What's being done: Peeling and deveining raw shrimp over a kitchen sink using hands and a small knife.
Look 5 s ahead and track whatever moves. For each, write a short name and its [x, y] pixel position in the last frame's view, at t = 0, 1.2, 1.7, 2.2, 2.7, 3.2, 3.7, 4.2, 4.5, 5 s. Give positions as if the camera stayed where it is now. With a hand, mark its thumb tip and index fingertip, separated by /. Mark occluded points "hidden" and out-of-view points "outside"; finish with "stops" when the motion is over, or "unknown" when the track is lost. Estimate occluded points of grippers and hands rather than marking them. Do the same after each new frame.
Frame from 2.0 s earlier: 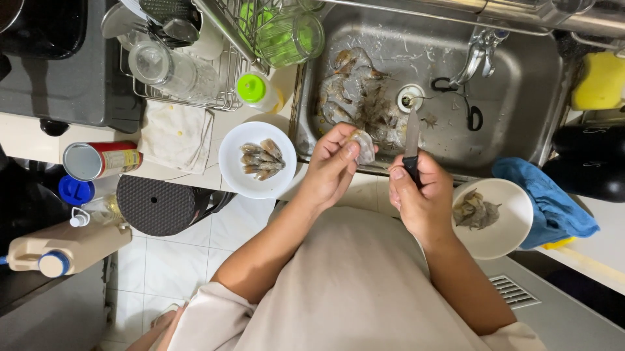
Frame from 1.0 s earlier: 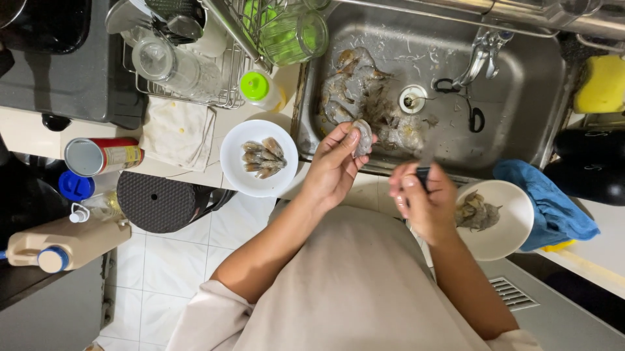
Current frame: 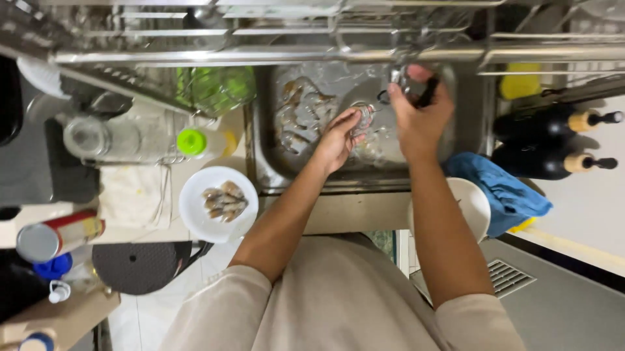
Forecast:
small black-handled knife: [428, 92] [513, 152] [524, 203] [373, 213] [336, 204] stops
peeled raw shrimp: [362, 116] hidden hidden [433, 194] stops
raw grey shrimp: hidden hidden hidden hidden hidden [330, 145] [304, 156] [294, 165] [290, 172] [295, 172]
chrome faucet handle: [404, 76] [388, 75] stops
left hand: [362, 111]/[362, 110] [313, 143]/[308, 136] [441, 177]/[441, 178] [316, 150]/[317, 152] [290, 146]/[291, 144] [318, 157]/[326, 144] [300, 158]/[301, 153] [290, 157]/[297, 163] [285, 163]/[294, 167] [287, 160]/[300, 160]
right hand: [394, 84]/[414, 70] [479, 151]/[480, 137] [506, 189]/[496, 176] [364, 218]/[370, 201] [346, 216]/[340, 200] [318, 149]/[325, 138] [305, 163]/[309, 153] [303, 171]/[304, 163] [299, 174]/[303, 165] [309, 159]/[314, 147]

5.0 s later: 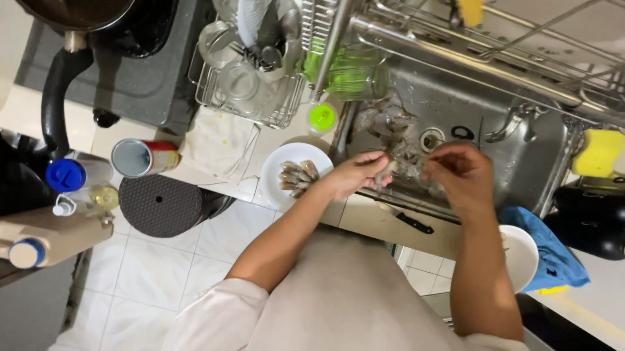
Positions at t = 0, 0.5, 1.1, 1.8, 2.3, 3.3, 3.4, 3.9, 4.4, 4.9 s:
raw grey shrimp: [386, 172] [384, 163] [405, 171] [414, 167] [409, 167] [411, 161] [411, 158] [416, 162] [414, 168] [416, 168]
left hand: [386, 160]/[392, 163] [391, 162]/[387, 158] [402, 163]/[402, 158] [411, 161]/[411, 155] [407, 158]/[408, 153] [410, 162]/[414, 148] [409, 159]/[413, 146] [419, 162]/[423, 147] [420, 165]/[425, 148] [413, 163]/[420, 151]
right hand: [423, 166]/[432, 157] [401, 154]/[399, 143] [407, 169]/[410, 163] [416, 166]/[414, 160] [412, 164]/[411, 160] [416, 169]/[416, 160] [413, 171]/[416, 160] [416, 165]/[413, 159] [418, 166]/[416, 159] [422, 166]/[418, 162]

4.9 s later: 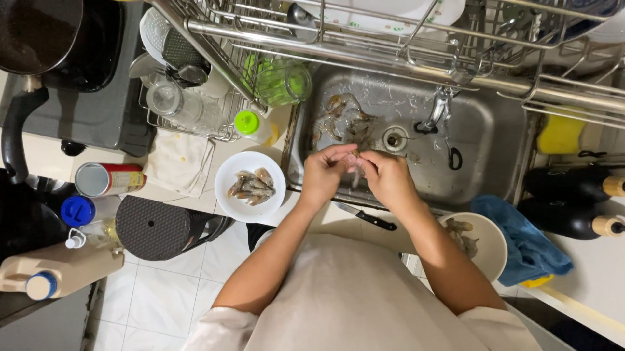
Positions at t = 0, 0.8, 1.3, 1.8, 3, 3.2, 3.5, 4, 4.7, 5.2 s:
raw grey shrimp: [355, 164] [357, 164] [355, 161] [354, 162] [353, 160] [346, 160] [350, 163] [343, 160] [346, 169] [348, 167]
left hand: [353, 159]/[357, 147] [360, 170]/[357, 151] [354, 166]/[358, 157] [356, 169]/[358, 158] [355, 161]/[349, 153] [353, 161]/[352, 149] [353, 168]/[354, 154] [352, 160]/[349, 146] stops
right hand: [361, 161]/[357, 158] [367, 161]/[364, 155] [358, 162]/[358, 156] [364, 161]/[358, 159] [360, 167]/[363, 159] [359, 166]/[360, 160] [362, 168]/[361, 166] [356, 172]/[358, 162] [361, 173]/[360, 172] [365, 171]/[363, 166]

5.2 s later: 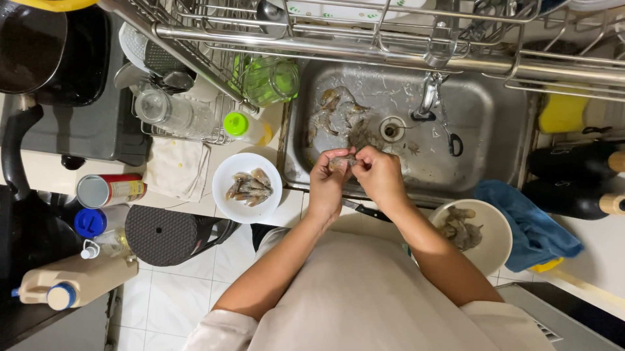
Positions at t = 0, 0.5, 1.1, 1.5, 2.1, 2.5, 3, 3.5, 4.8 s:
raw grey shrimp: [343, 162] [340, 161] [340, 162] [342, 162] [336, 161] [334, 161] [339, 160] [347, 170] [330, 159]
left hand: [343, 158]/[347, 150] [340, 158]/[342, 149] [341, 159]/[344, 148] [342, 159]/[349, 149] [335, 160]/[339, 152] [335, 162]/[339, 152] [338, 160]/[344, 151] [339, 161]/[342, 161] [324, 160]/[322, 143]
right hand: [360, 164]/[358, 160] [354, 169]/[352, 161] [355, 169]/[354, 165] [356, 167]/[356, 168] [346, 169]/[346, 157] [349, 162]/[346, 158] [347, 167]/[345, 151] [348, 164]/[344, 160] [359, 151]/[362, 124]

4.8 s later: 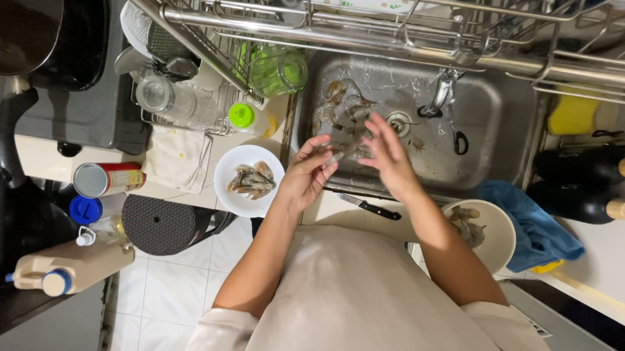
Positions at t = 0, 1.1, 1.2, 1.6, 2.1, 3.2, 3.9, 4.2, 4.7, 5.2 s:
small black-handled knife: [368, 206] [368, 206] [368, 206] [368, 206] [368, 206] [367, 206] [371, 177] [367, 173] [384, 170] [375, 180]
raw grey shrimp: [337, 154] [352, 161] [351, 165] [352, 173] [336, 167] [343, 163] [351, 174] [351, 166] [344, 156] [353, 174]
left hand: [331, 155]/[330, 137] [351, 167]/[348, 171] [351, 167]/[349, 172] [350, 170]/[350, 174] [338, 159]/[345, 165] [342, 160]/[344, 159] [352, 164]/[352, 164] [344, 155]/[354, 157] [351, 161]/[357, 151] [359, 172]/[365, 171]
right hand: [367, 146]/[371, 118] [363, 166]/[370, 176] [367, 166]/[372, 177] [374, 167]/[376, 180] [379, 164]/[381, 163] [370, 204]/[371, 191] [355, 181]/[355, 164] [351, 171]/[355, 169] [377, 181]/[374, 163] [383, 191]/[381, 175]

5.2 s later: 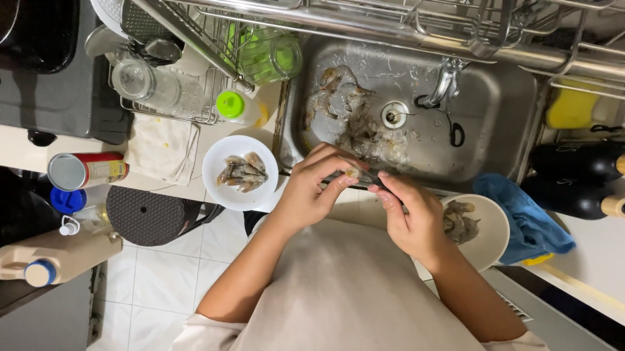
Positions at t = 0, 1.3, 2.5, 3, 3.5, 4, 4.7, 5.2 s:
small black-handled knife: [372, 179] [371, 182] [351, 175] [343, 178] [346, 157] [344, 167] [335, 170] [336, 165]
raw grey shrimp: [351, 174] [345, 174] [324, 149] [314, 141] [324, 145] [322, 144] [310, 137] [319, 137]
left hand: [357, 172]/[363, 171] [353, 173]/[362, 169] [324, 149]/[333, 139] [306, 137]/[316, 123] [329, 144]/[332, 133] [322, 142]/[322, 129] [306, 135]/[309, 122] [311, 138]/[312, 125]
right hand: [380, 190]/[379, 173] [378, 193]/[375, 179] [357, 190]/[354, 175] [347, 192]/[343, 177] [350, 174]/[346, 159] [345, 179]/[341, 166] [335, 180]/[329, 168] [335, 177]/[330, 168]

